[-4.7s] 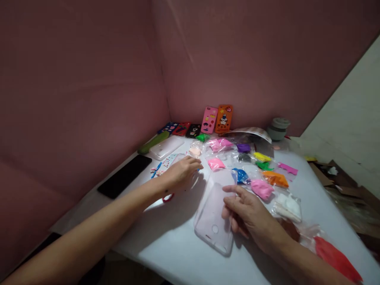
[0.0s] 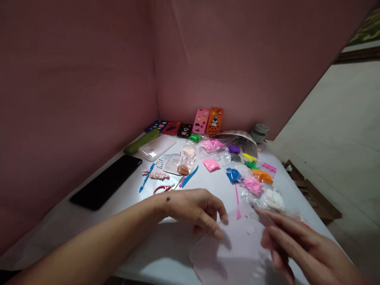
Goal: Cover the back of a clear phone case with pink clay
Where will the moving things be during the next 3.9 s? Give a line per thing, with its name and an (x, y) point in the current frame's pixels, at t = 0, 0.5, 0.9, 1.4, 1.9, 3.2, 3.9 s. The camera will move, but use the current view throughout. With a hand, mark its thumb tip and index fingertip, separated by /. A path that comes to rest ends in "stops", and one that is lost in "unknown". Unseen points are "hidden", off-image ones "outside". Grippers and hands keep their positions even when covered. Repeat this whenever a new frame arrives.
clear phone case: (229, 252) (210, 221) (208, 219) (206, 217) (208, 214) (215, 183) (215, 183)
bag of red clay: (308, 233) (308, 233) (308, 233) (308, 233) (308, 233) hidden (325, 234)
left hand: (224, 240)/(224, 230) (210, 205)/(206, 204) (206, 194)/(200, 196) (198, 190)/(199, 186) (202, 191)/(202, 188) (208, 186)/(206, 190) (209, 186)/(206, 190)
right hand: (261, 214)/(249, 207) (219, 188)/(219, 181) (211, 215)/(214, 183) (217, 251)/(206, 198) (222, 246)/(204, 202) (268, 219)/(254, 192) (320, 232)/(319, 211)

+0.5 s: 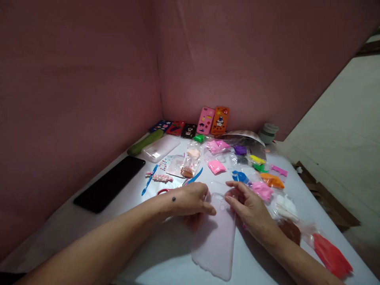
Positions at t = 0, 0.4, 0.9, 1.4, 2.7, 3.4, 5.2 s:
clear phone case: (216, 231) (214, 228) (212, 226) (214, 222) (223, 191) stops
bag of red clay: (330, 253) (330, 253) (330, 253) (330, 253) hidden (352, 253) (263, 213)
left hand: (216, 212)/(212, 210) (211, 200)/(205, 201) (203, 194)/(204, 190) (207, 196)/(207, 192) (214, 191)/(211, 195) (215, 191)/(211, 194) (214, 194)/(218, 192)
right hand: (226, 194)/(225, 186) (217, 223)/(221, 188) (223, 264)/(212, 204) (229, 258)/(210, 208) (283, 234)/(265, 202) (344, 250)/(342, 225) (251, 197)/(245, 206)

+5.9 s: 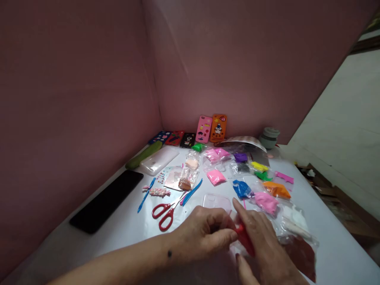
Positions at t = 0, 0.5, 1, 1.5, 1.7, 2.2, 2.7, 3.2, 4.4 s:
bag of red clay: (243, 238) (248, 255) (246, 250) (244, 241) (251, 239) (255, 259) (256, 268) (257, 271) (248, 238)
left hand: (235, 239)/(233, 245) (234, 242)/(230, 250) (234, 237)/(230, 248) (232, 231)/(230, 241) (231, 231)/(230, 242) (242, 253)/(230, 259) (239, 249)/(236, 261) (241, 258)/(239, 269) (230, 221)/(219, 231)
right hand: (246, 246)/(238, 203) (241, 231)/(247, 250) (241, 226)/(244, 246) (243, 221)/(243, 243) (246, 217)/(247, 240) (241, 235)/(249, 256) (239, 240)/(253, 263) (239, 245)/(251, 260) (239, 230)/(240, 231)

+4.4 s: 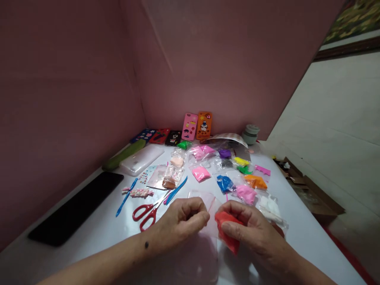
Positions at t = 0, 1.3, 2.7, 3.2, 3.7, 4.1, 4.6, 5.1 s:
bag of red clay: (226, 230) (224, 245) (228, 223) (280, 181) (285, 195) (281, 196) (277, 196) (270, 194)
left hand: (209, 215)/(199, 227) (209, 221)/(199, 228) (215, 228)/(202, 236) (208, 210)/(198, 222) (207, 205)/(196, 217) (208, 214)/(200, 225) (210, 235)/(202, 247) (210, 237)/(198, 247)
right hand: (218, 223)/(219, 224) (219, 243)/(216, 235) (226, 212)/(224, 214) (280, 168)/(281, 169) (287, 182)/(288, 184) (286, 186)/(287, 190) (287, 188)/(287, 191) unknown

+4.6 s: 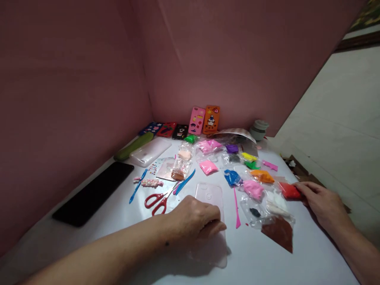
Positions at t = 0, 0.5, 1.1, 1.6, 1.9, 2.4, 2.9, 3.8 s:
left hand: (221, 223)/(213, 234) (221, 225)/(209, 233) (218, 220)/(207, 228) (218, 222)/(208, 228) (218, 222)/(208, 227) stops

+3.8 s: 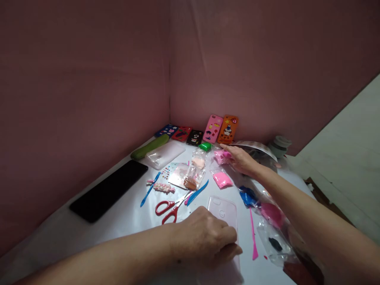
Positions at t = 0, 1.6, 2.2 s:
bag of pink clay: (272, 214) (288, 208) (289, 205)
left hand: (236, 249)/(223, 248) (233, 229)/(221, 240) (233, 231)/(222, 241)
right hand: (220, 155)/(218, 148) (277, 206)/(278, 184) (288, 201)/(281, 190)

